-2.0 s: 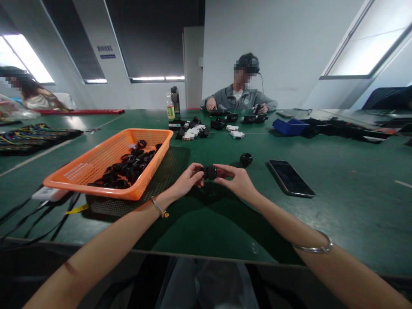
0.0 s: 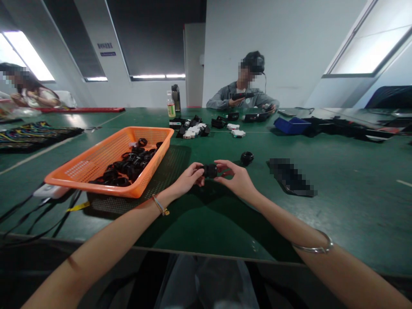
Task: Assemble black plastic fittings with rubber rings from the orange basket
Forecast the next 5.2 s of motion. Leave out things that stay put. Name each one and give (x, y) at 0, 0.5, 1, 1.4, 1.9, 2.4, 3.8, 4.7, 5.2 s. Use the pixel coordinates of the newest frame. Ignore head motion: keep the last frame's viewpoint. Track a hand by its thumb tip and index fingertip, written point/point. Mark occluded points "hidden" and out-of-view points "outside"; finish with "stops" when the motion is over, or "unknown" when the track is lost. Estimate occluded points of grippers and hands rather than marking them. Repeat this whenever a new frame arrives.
left hand: (205, 169)/(204, 169) (206, 170)/(203, 169) (207, 172)/(204, 170) (210, 171)/(208, 174) (210, 180)/(209, 176) (209, 171)/(208, 174) (207, 169)/(208, 175) (209, 174)/(208, 178) (212, 177)/(210, 174)

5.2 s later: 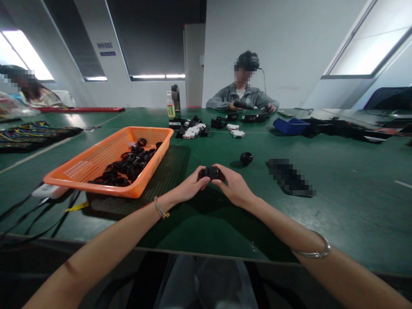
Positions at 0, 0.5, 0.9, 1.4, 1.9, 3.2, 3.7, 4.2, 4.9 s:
black plastic fitting: (211, 173) (211, 171) (206, 177) (206, 178) (212, 173) (241, 166) (236, 167) stops
left hand: (211, 177)/(209, 174) (209, 170)/(208, 173) (197, 165)/(201, 177) (197, 168)/(202, 178) (202, 166)/(206, 172) unknown
right hand: (213, 179)/(210, 169) (213, 177)/(208, 167) (208, 185)/(202, 173) (204, 186)/(203, 171) (210, 179)/(209, 167) (236, 165)/(239, 158) (233, 168)/(235, 162) (232, 169)/(234, 164) (231, 170)/(232, 165)

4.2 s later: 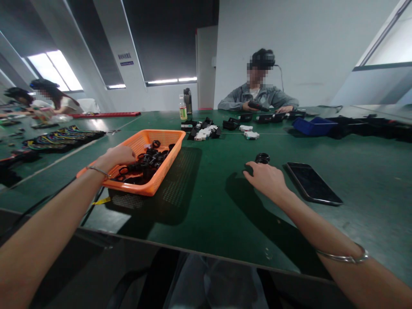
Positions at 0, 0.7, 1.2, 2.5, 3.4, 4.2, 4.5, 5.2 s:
black plastic fitting: (248, 170) (248, 171) (260, 166) stops
black plastic fitting with ring: hidden (138, 156) (222, 183) (223, 175) stops
right hand: (245, 171)/(247, 166) (243, 172)/(244, 167) (226, 173)/(213, 189) (227, 183)/(221, 167) (227, 183)/(225, 170) (227, 184)/(225, 171) (226, 183)/(223, 171) (226, 181)/(223, 170)

